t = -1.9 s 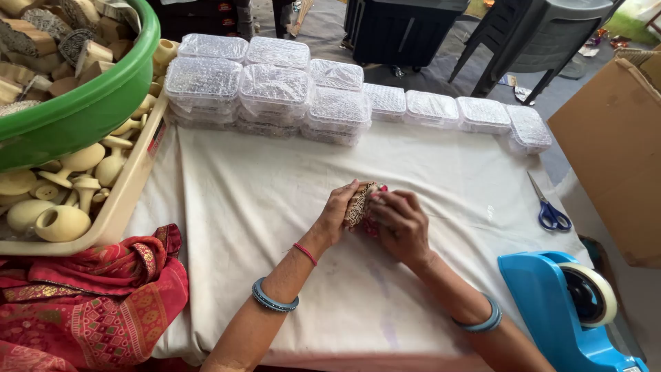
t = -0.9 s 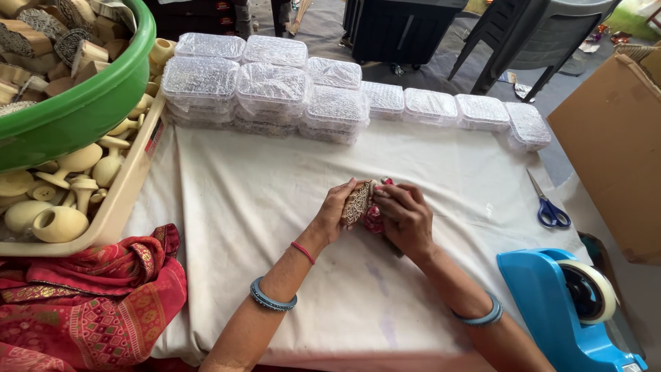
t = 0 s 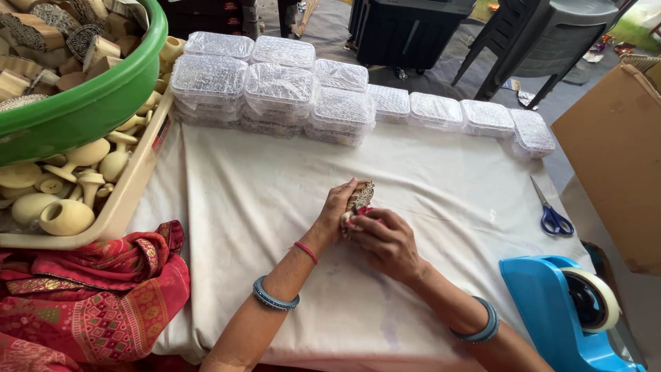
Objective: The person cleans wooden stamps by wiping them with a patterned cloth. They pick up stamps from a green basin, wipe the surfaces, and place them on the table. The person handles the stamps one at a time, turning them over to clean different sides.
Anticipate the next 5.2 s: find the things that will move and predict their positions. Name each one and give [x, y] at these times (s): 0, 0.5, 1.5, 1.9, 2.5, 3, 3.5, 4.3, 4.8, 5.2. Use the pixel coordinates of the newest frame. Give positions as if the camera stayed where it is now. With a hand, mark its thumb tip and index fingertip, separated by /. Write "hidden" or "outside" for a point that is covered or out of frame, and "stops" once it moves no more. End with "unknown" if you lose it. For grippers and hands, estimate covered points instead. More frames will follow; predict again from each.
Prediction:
red patterned wiping cloth: [360, 219] [370, 207] [385, 221] [385, 220] [359, 219] [393, 221] [377, 219] [368, 219] [381, 215] [380, 218]
left hand: [353, 179]/[370, 186] [357, 182]/[376, 188] [350, 176]/[377, 185] [358, 179]/[370, 192] [345, 173]/[363, 184] [368, 183]/[379, 197] [357, 177]/[373, 187] [356, 177]/[371, 188] [363, 179]/[375, 193] [364, 180]/[375, 197]
right hand: [359, 240]/[349, 231] [365, 230]/[363, 218] [380, 207]/[389, 194] [388, 198]/[391, 188] [358, 240]/[347, 218] [394, 204]/[393, 189] [374, 228]/[371, 212] [368, 237]/[359, 217] [385, 217]/[379, 199] [393, 216]/[381, 202]

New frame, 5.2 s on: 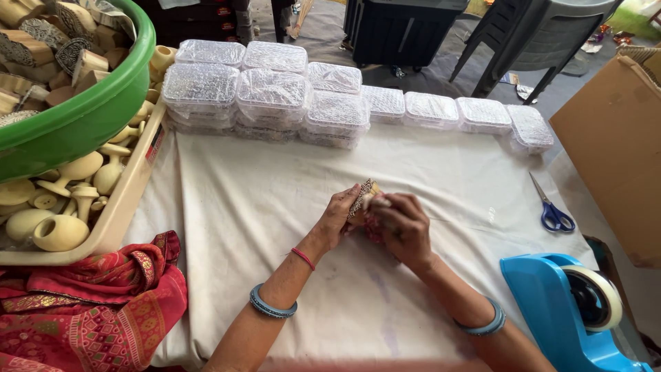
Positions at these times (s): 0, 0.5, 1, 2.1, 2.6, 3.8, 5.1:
red patterned wiping cloth: [375, 223] [359, 224] [394, 219] [382, 226] [382, 227] [376, 220] [370, 214]
left hand: [359, 185]/[370, 202] [356, 184]/[368, 197] [376, 210]/[358, 184] [368, 218]/[364, 200] [369, 219]/[364, 200] [359, 214]/[359, 166] [352, 215]/[356, 171]
right hand: [388, 221]/[375, 207] [362, 240]/[355, 227] [395, 198]/[398, 184] [391, 218]/[381, 199] [394, 218]/[382, 199] [379, 219]/[369, 204] [373, 222]/[362, 205]

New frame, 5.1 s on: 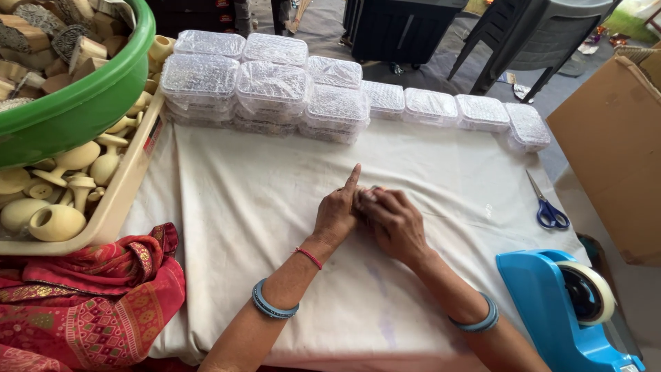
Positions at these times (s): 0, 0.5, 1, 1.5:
carved wooden stamp: [357, 203] [362, 198] [369, 195] [371, 195]
red patterned wiping cloth: [371, 207] [378, 212] [388, 214] [388, 212]
left hand: [353, 208]/[357, 163] [356, 207]/[361, 165] [364, 207]/[365, 180] [363, 208]/[364, 188]
right hand: [373, 214]/[363, 198] [380, 212]/[373, 197] [398, 200]/[390, 187] [399, 196]/[392, 184]

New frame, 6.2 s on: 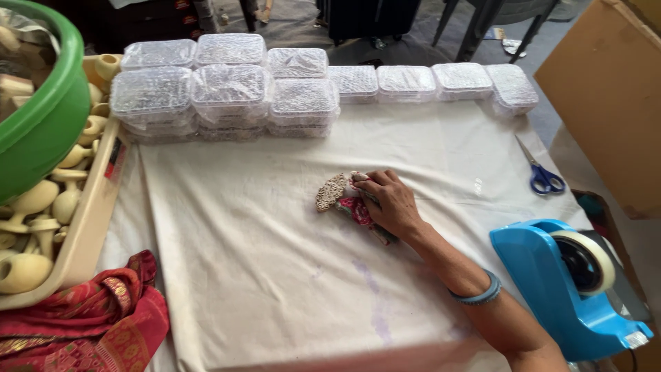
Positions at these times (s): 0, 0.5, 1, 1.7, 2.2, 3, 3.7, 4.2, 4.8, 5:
carved wooden stamp: [330, 192] [330, 192] [330, 192] [330, 192] [337, 188] [339, 199] [335, 195] [335, 206] [342, 201] [337, 197]
red patterned wiping cloth: [359, 209] [357, 209] [357, 209] [365, 207] [369, 208] [354, 216] [375, 207] [358, 214] [365, 216] [360, 223]
right hand: [367, 198]/[356, 184] [365, 201]/[355, 185] [365, 200]/[355, 185] [363, 187]/[360, 175] [369, 186]/[365, 171] [358, 208]/[345, 194] [376, 183]/[373, 168] [361, 210]/[350, 180] [363, 199]/[352, 181] [360, 211]/[347, 199]

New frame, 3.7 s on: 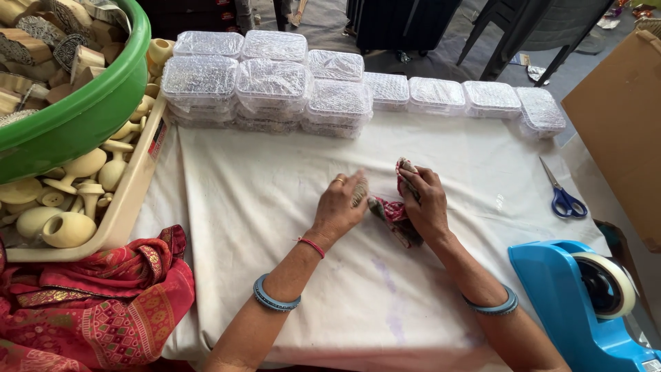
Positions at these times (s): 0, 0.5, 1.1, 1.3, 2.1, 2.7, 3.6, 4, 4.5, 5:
carved wooden stamp: [358, 193] [358, 203] [367, 199] [361, 194] [354, 188] [365, 192] [366, 186] [363, 180] [358, 198] [354, 196]
red patterned wiping cloth: [398, 208] [381, 213] [389, 215] [383, 221] [374, 224] [382, 219] [393, 215] [384, 219] [370, 215] [367, 219]
left hand: [364, 201]/[361, 170] [361, 228]/[367, 177] [378, 230]/[368, 161] [376, 224]/[360, 156] [367, 211]/[350, 150] [365, 211]/[354, 155] [361, 202]/[355, 151] [358, 187]/[342, 154] [349, 175]/[365, 178] [346, 175]/[362, 175]
right hand: [401, 184]/[400, 170] [384, 210]/[376, 179] [387, 198]/[379, 180] [384, 210]/[372, 196] [376, 221]/[365, 215] [385, 205]/[371, 187] [394, 188]/[390, 173] [378, 197]/[386, 183] [368, 213]/[365, 202] [367, 224]/[358, 211]

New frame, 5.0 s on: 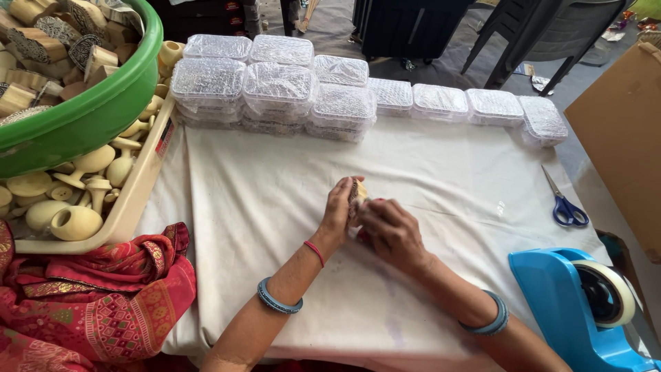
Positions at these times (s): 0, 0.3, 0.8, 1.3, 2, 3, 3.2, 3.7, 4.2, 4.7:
carved wooden stamp: [356, 199] [356, 198] [357, 201] [368, 216] [363, 193] [366, 195] [366, 191] [362, 191] [356, 186] [372, 178]
red patterned wiping cloth: [369, 223] [362, 220] [365, 225] [389, 223] [378, 224] [379, 199] [387, 212] [381, 205] [379, 211] [375, 210]
left hand: [349, 179]/[364, 180] [347, 179]/[364, 181] [349, 178]/[363, 183] [372, 191]/[382, 198] [358, 184]/[364, 172] [372, 199]/[370, 182] [376, 198]/[371, 181] [372, 194]/[371, 183] [348, 174]/[359, 187] [364, 182]/[366, 188]
right hand: [369, 227]/[360, 215] [360, 235]/[355, 224] [356, 243]/[353, 233] [390, 200]/[386, 191] [368, 214]/[378, 189] [372, 221]/[362, 205] [396, 203]/[383, 186] [383, 210]/[373, 195] [375, 217]/[369, 201] [377, 216]/[370, 200]

